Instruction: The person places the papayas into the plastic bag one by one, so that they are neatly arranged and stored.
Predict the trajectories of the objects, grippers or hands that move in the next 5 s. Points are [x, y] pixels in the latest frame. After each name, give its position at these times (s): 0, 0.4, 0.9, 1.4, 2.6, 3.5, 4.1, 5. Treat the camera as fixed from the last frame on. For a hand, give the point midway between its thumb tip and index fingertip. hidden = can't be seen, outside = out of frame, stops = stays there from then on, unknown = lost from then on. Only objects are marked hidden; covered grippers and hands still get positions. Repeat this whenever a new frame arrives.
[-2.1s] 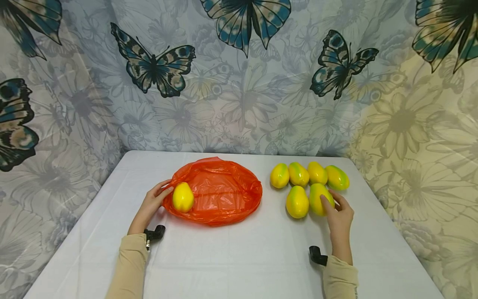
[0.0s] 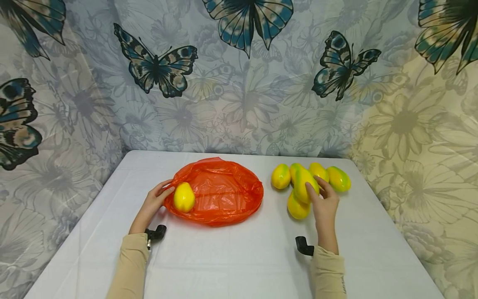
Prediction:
yellow-green papaya: [305, 186] [299, 184] [290, 183] [281, 182] [261, 182] [245, 183] [235, 183] [223, 184]
right hand: [319, 179] [312, 177] [302, 177] [291, 176] [271, 175] [254, 176] [243, 176] [231, 177]

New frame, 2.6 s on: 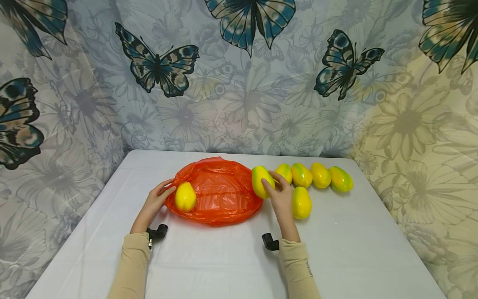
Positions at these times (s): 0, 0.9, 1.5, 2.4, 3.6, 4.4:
yellow-green papaya: [262, 182] [246, 183] [236, 183] [225, 184] [213, 189] [205, 194]
right hand: [273, 175] [255, 176] [245, 176] [233, 177] [219, 182] [212, 187]

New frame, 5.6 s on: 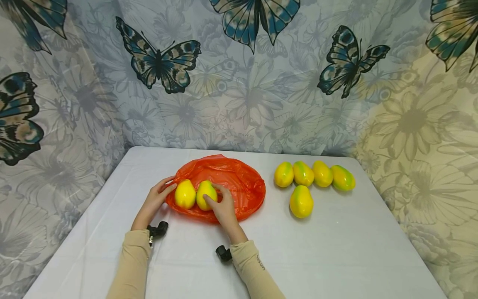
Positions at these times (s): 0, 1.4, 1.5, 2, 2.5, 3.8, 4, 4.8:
right hand: [214, 190] [219, 188] [221, 187] [230, 182] [243, 178] [275, 173] [280, 174] [301, 175]

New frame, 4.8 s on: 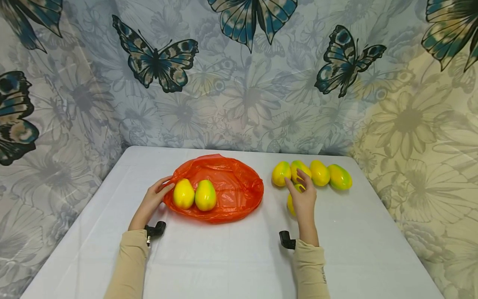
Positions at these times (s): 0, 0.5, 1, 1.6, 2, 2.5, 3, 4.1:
yellow-green papaya: [295, 201] [295, 201] [297, 201] [298, 201] [297, 199] [292, 195] [284, 191] [268, 185]
right hand: [299, 174] [307, 178] [306, 187] [307, 191] [305, 191] [300, 187] [292, 181] [273, 176]

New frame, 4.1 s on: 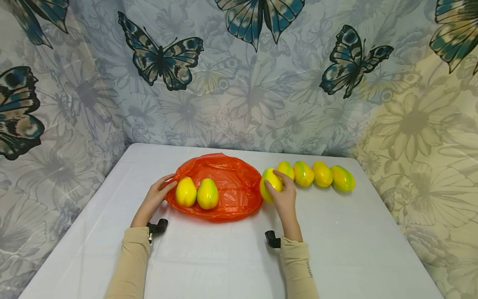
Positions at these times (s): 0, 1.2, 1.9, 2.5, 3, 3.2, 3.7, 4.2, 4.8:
yellow-green papaya: [271, 185] [254, 182] [245, 184] [236, 186] [231, 189] [229, 190] stops
right hand: [276, 176] [258, 175] [247, 175] [238, 178] [233, 180] [232, 181] [232, 183] [232, 185] [238, 180]

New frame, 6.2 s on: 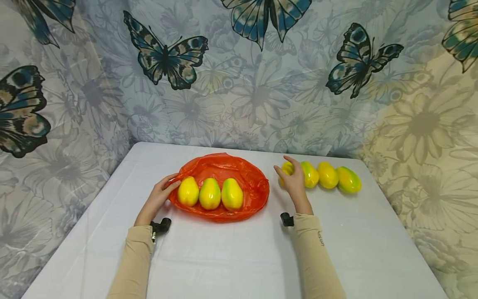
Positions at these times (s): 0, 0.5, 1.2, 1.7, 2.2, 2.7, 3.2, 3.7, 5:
yellow-green papaya: [288, 174] [287, 174] [283, 175] [283, 176] [281, 174] [275, 170] [264, 173] [257, 179] [253, 192]
right hand: [287, 162] [290, 165] [289, 170] [290, 174] [288, 172] [281, 170] [270, 173] [263, 179] [258, 190]

